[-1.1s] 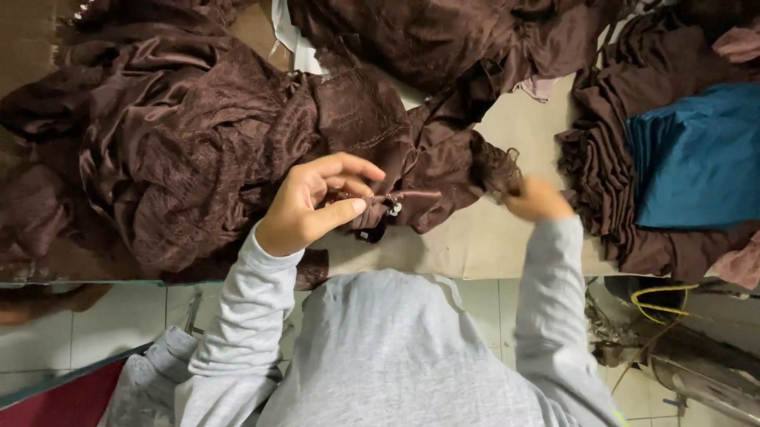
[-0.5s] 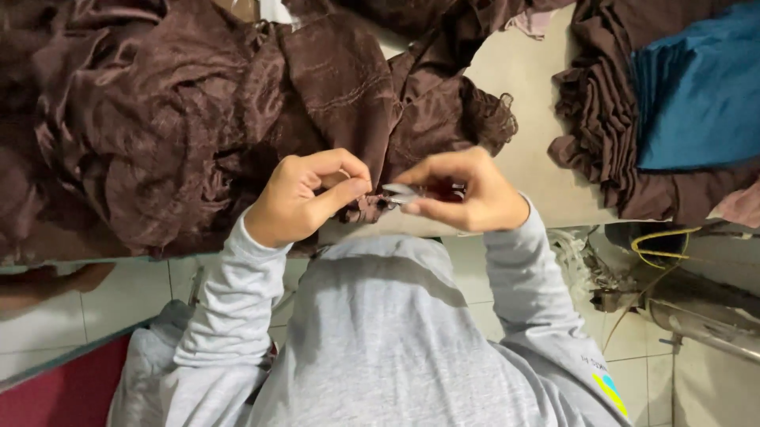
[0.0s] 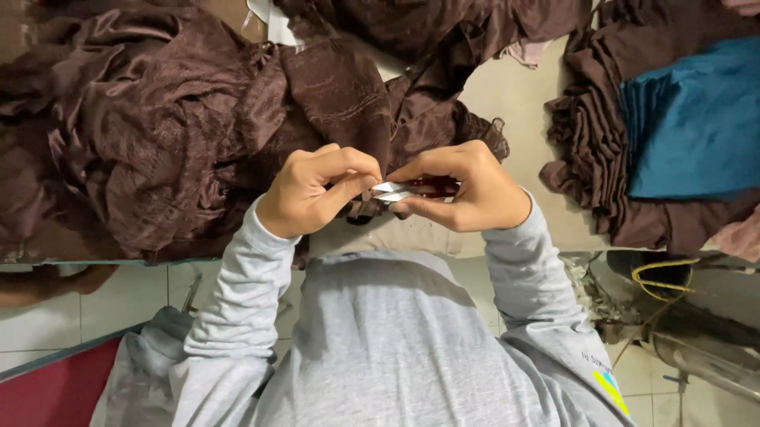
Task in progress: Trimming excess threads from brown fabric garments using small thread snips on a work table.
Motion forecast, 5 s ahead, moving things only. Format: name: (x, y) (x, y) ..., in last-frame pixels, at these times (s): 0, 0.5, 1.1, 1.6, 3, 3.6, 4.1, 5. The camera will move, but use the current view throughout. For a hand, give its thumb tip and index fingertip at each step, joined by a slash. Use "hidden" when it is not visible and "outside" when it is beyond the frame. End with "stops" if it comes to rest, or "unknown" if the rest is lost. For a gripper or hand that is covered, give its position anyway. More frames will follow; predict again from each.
small thread snips: (413, 190) (442, 158) (425, 139) (415, 111) (455, 135) (448, 159) (429, 177) (423, 168)
brown garment with beaded trim: (380, 130) (398, 105) (386, 113) (378, 109) (401, 108) (398, 120) (386, 116) (392, 106)
left hand: (374, 173)/(387, 180) (403, 142)/(413, 148) (314, 120)/(307, 150) (377, 156)/(381, 148) (398, 164)/(406, 149) (346, 154)/(349, 139) (358, 170)/(311, 131) (370, 167)/(315, 122)
right hand: (393, 202)/(384, 177) (422, 173)/(413, 158) (392, 152)/(391, 145) (399, 124)/(397, 135) (420, 151)/(419, 111) (437, 149)/(409, 127) (404, 185)/(409, 158) (402, 171)/(408, 153)

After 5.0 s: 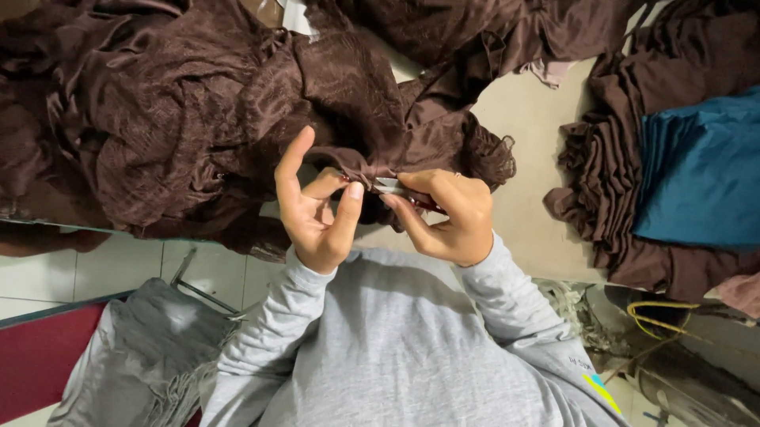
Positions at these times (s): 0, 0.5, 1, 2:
small thread snips: (411, 193) (401, 188) (456, 176) (485, 93)
left hand: (356, 184)/(302, 132) (357, 183)/(305, 128) (348, 183)/(304, 129) (358, 152)/(325, 131)
right hand: (389, 193)/(396, 177) (387, 190)/(393, 180) (404, 184)/(419, 134) (467, 86)/(459, 111)

